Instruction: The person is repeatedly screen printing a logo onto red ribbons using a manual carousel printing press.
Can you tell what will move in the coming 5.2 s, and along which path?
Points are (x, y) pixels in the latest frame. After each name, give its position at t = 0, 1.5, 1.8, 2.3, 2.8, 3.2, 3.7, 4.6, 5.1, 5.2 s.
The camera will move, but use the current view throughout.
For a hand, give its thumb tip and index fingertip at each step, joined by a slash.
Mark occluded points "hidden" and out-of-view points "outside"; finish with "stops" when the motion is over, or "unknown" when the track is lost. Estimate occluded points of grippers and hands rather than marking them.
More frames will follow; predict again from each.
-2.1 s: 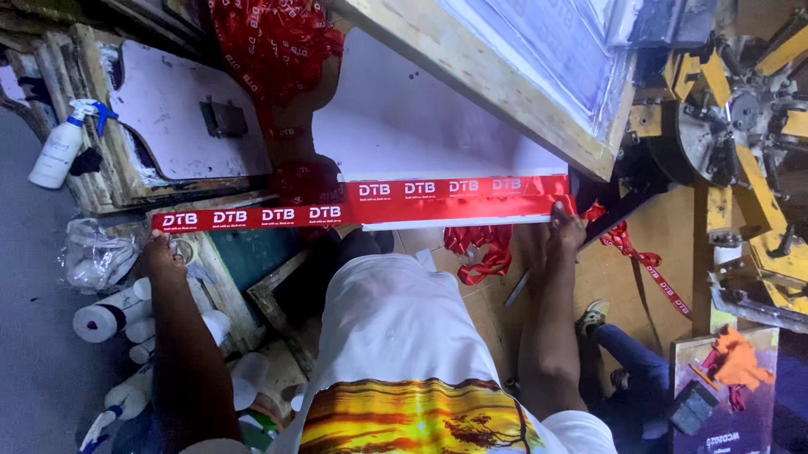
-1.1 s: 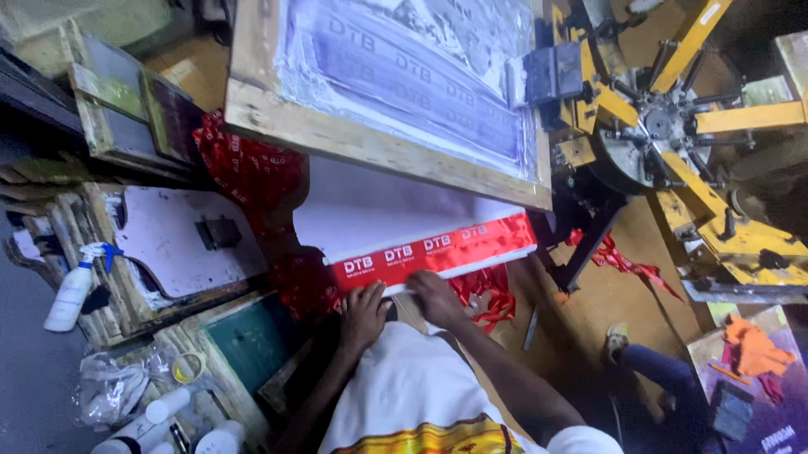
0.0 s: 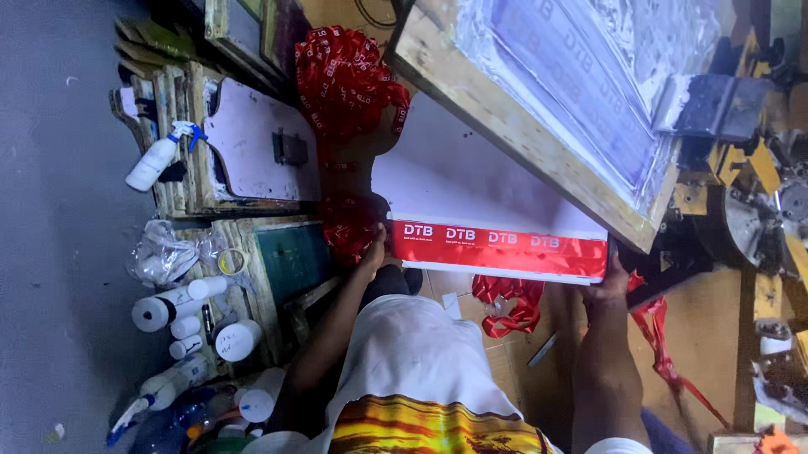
red satin ribbon with white DTB logos: (497, 238) (491, 243) (510, 260) (446, 238) (414, 235) (408, 237) (404, 236) (409, 237) (478, 249) (487, 246)
left hand: (390, 219)/(381, 229) (395, 239)/(391, 240) (394, 245)/(394, 247) (270, 223)/(268, 224) (225, 215)/(217, 220) (231, 237)/(226, 237) (226, 218)/(231, 232) (230, 229)/(230, 238) (414, 256)/(412, 238) (427, 268)/(429, 243)
right hand: (612, 243)/(589, 244) (570, 279)/(578, 283) (634, 322)/(640, 303) (628, 263)/(631, 266) (598, 272)/(609, 256) (603, 257)/(610, 270) (597, 254)/(606, 268) (597, 253)/(612, 269) (438, 268)/(455, 248) (452, 265)/(469, 247)

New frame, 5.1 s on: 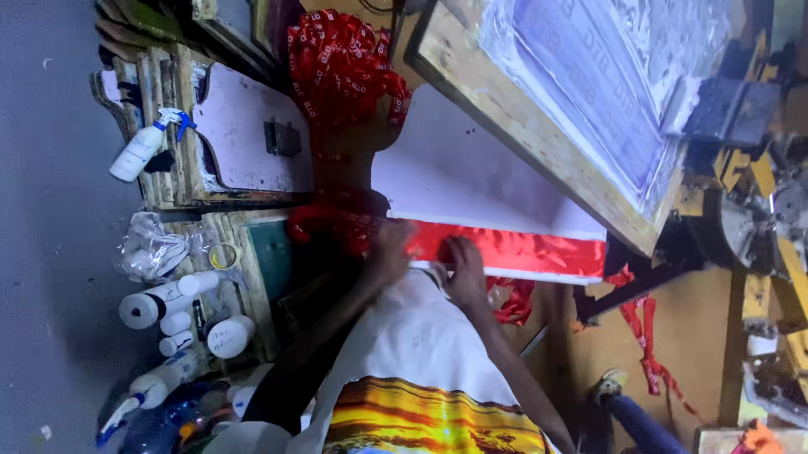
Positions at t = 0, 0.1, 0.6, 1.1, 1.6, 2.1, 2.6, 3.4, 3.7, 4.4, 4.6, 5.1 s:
wood-framed printing screen: (581, 82) (581, 82) (581, 82) (591, 42) (533, 158) (487, 203) (477, 199) (474, 192) (474, 194) (471, 189) stops
small dark squeegee: (722, 111) (722, 111) (722, 111) (722, 111) (722, 111) (630, 203) (569, 192) (480, 239) (526, 236) (539, 245) (530, 247) (379, 225)
left hand: (416, 245)/(414, 226) (429, 257)/(432, 232) (412, 243)/(410, 230) (414, 252)/(415, 252) (317, 229)/(332, 204) (351, 245)/(354, 251) (363, 229)/(352, 242) (370, 174)/(370, 188) (370, 174)/(371, 190) (369, 175)/(370, 193) (369, 177)/(369, 198) (367, 170)/(368, 186)
right hand: (440, 257)/(458, 237) (455, 254)/(472, 236) (523, 233)/(529, 231) (581, 210)/(585, 204) (565, 319)/(563, 306) (641, 188)/(646, 202) (553, 200)/(566, 197) (497, 260)/(506, 242) (541, 254)/(551, 248) (560, 269)/(566, 264) (547, 269)/(553, 261) (403, 260)/(412, 246)

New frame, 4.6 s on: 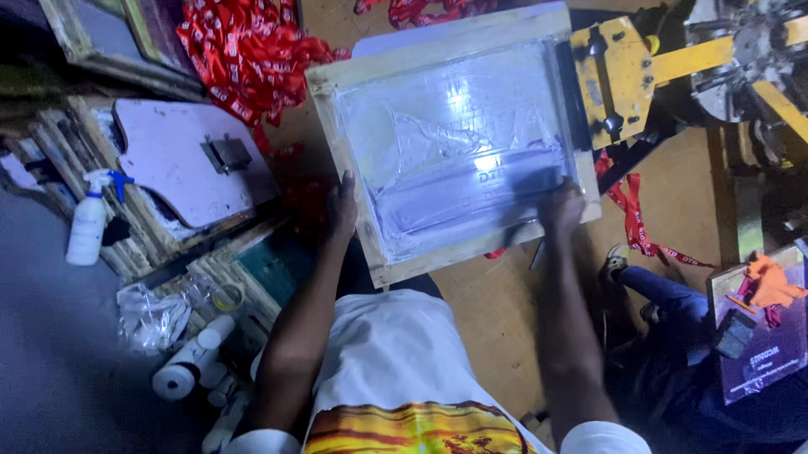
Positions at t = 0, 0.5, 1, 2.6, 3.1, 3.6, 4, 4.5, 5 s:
wood-framed printing screen: (454, 143) (451, 144) (452, 143) (459, 151) (533, 170) (555, 140) (564, 97) (564, 97) (584, 2)
small dark squeegee: (538, 184) (395, 226) (529, 171) (638, 149) stops
left hand: (349, 173)/(355, 193) (345, 167)/(350, 182) (347, 174)/(350, 184) (368, 237)/(371, 244) (398, 238)/(408, 253) (406, 241)/(411, 240) (401, 234)/(407, 236) (394, 234)/(399, 238) (385, 228)/(383, 231)
right hand: (549, 194)/(552, 184) (412, 240)/(415, 222) (548, 168)/(559, 169) (464, 204)/(460, 194) (475, 409)/(484, 374) (552, 305)/(535, 338) (548, 302)/(537, 263) (566, 196)/(614, 186) (558, 100)/(552, 102)

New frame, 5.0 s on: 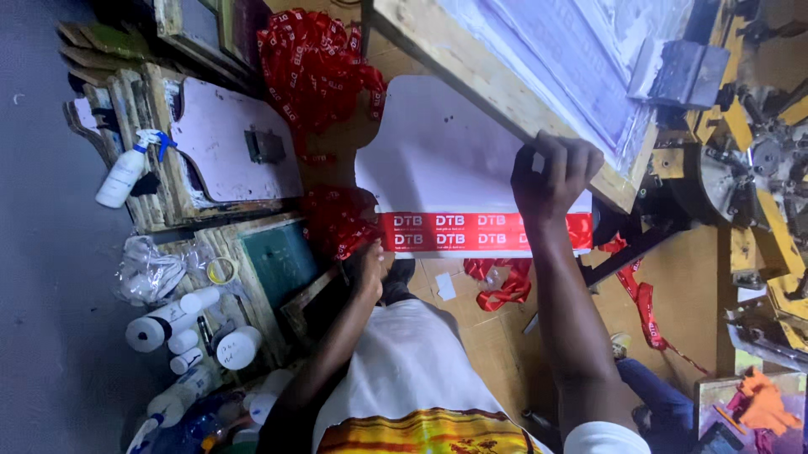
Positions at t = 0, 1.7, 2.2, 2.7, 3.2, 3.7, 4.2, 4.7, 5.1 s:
wood-framed printing screen: (555, 57) (467, 181) (465, 166) (455, 167) (454, 172) (458, 167) (454, 170) (463, 176) (452, 176)
small dark squeegee: (679, 73) (546, 223) (453, 222) (391, 219) (526, 192) (384, 189) (395, 245) (577, 168) (573, 171)
left hand: (380, 239)/(378, 242) (346, 189)/(355, 174) (362, 150)/(365, 169) (360, 151)/(358, 169) (361, 150)/(359, 164) (360, 147)/(356, 164) (359, 144)/(359, 160) (361, 200)/(360, 182) (354, 256)/(356, 273)
right hand: (545, 147)/(536, 146) (561, 224)/(572, 218) (465, 232)/(473, 228) (402, 239)/(409, 225) (520, 197)/(517, 182) (396, 197)/(386, 192) (416, 243)/(404, 234) (567, 173)/(582, 159) (534, 170)/(553, 158)

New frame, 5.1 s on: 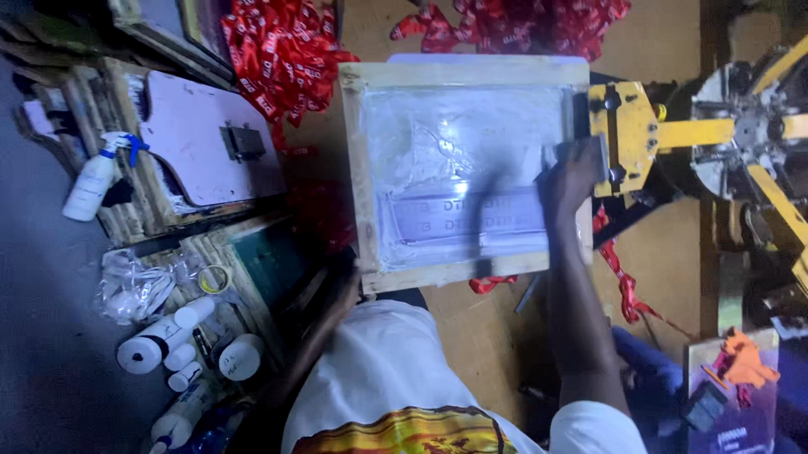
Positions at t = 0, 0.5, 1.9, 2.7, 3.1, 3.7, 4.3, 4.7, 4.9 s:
red satin ribbon with white DTB logos: hidden (411, 228) (411, 228) (501, 222) (498, 221) (521, 221) (481, 216) (436, 221) (425, 222)
wood-framed printing screen: (467, 174) (510, 179) (642, 124) stops
small dark squeegee: (577, 160) (648, 158) hidden hidden hidden hidden hidden hidden hidden
left hand: (366, 260)/(366, 276) (405, 260)/(398, 278) (381, 238)/(391, 240) (390, 238)/(391, 236) (389, 239)/(390, 235) (415, 234)/(411, 236) (283, 229)/(277, 224) (230, 231)/(226, 230) (218, 234)/(212, 233)
right hand: (543, 162)/(563, 150) (417, 365)/(419, 352) (600, 219)/(587, 218) (599, 218)/(600, 226) (600, 212)/(595, 213) (610, 232)/(614, 237) (629, 211)/(628, 208) (586, 212)/(590, 220) (587, 214)/(592, 227)

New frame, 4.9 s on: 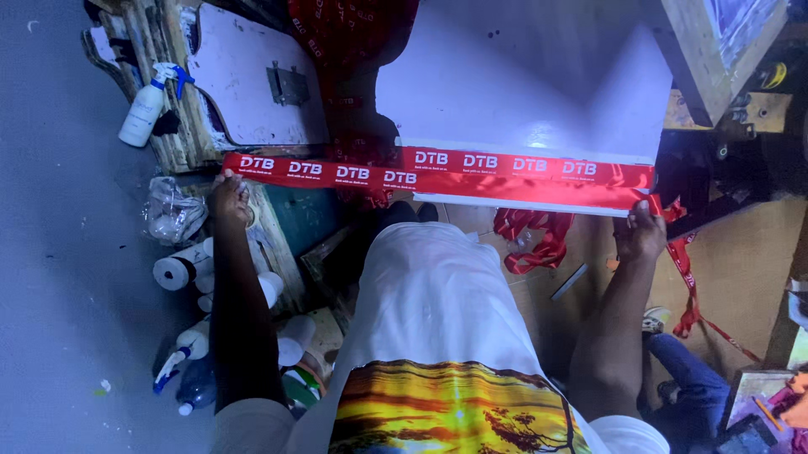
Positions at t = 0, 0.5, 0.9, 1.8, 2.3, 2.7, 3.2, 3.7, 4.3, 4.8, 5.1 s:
red satin ribbon with white DTB logos: (436, 183) (430, 183) (428, 182) (426, 183) (422, 180) (414, 185) (416, 194) (422, 195) (435, 198) (510, 206) (513, 207)
left hand: (232, 172)/(228, 170) (222, 174)/(219, 172) (208, 167)/(211, 169) (209, 169)/(209, 177) (205, 169)/(211, 175) (220, 179)/(222, 163) (235, 197)/(231, 178) (238, 212)/(229, 187) (245, 184)/(239, 180) (425, 219)/(428, 211) (374, 165)/(397, 186)
right hand: (644, 198)/(647, 215) (644, 201)/(642, 214) (641, 202)/(648, 219) (639, 202)/(645, 214) (637, 201)/(644, 216) (628, 215)/(634, 212) (635, 208)/(641, 219) (636, 208)/(644, 220) (635, 207)/(651, 223) (579, 224)/(583, 218) (666, 181)/(658, 193)

